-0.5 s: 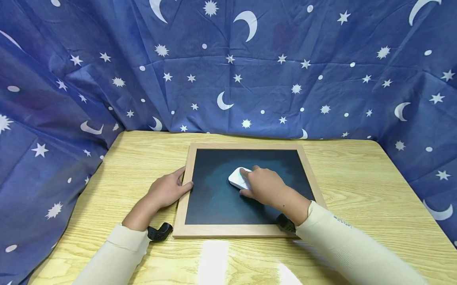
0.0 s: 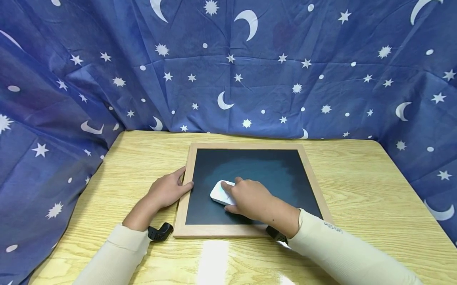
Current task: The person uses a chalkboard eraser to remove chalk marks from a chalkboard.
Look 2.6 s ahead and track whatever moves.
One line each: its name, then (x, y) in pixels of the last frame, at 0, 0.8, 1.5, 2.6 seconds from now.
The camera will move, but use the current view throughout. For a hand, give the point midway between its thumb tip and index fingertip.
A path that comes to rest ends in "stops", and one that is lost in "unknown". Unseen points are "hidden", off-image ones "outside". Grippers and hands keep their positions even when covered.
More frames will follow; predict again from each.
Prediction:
white chalkboard eraser: (224, 193) (251, 179) (286, 175) (327, 176)
right hand: (222, 196) (249, 182) (285, 177) (324, 167)

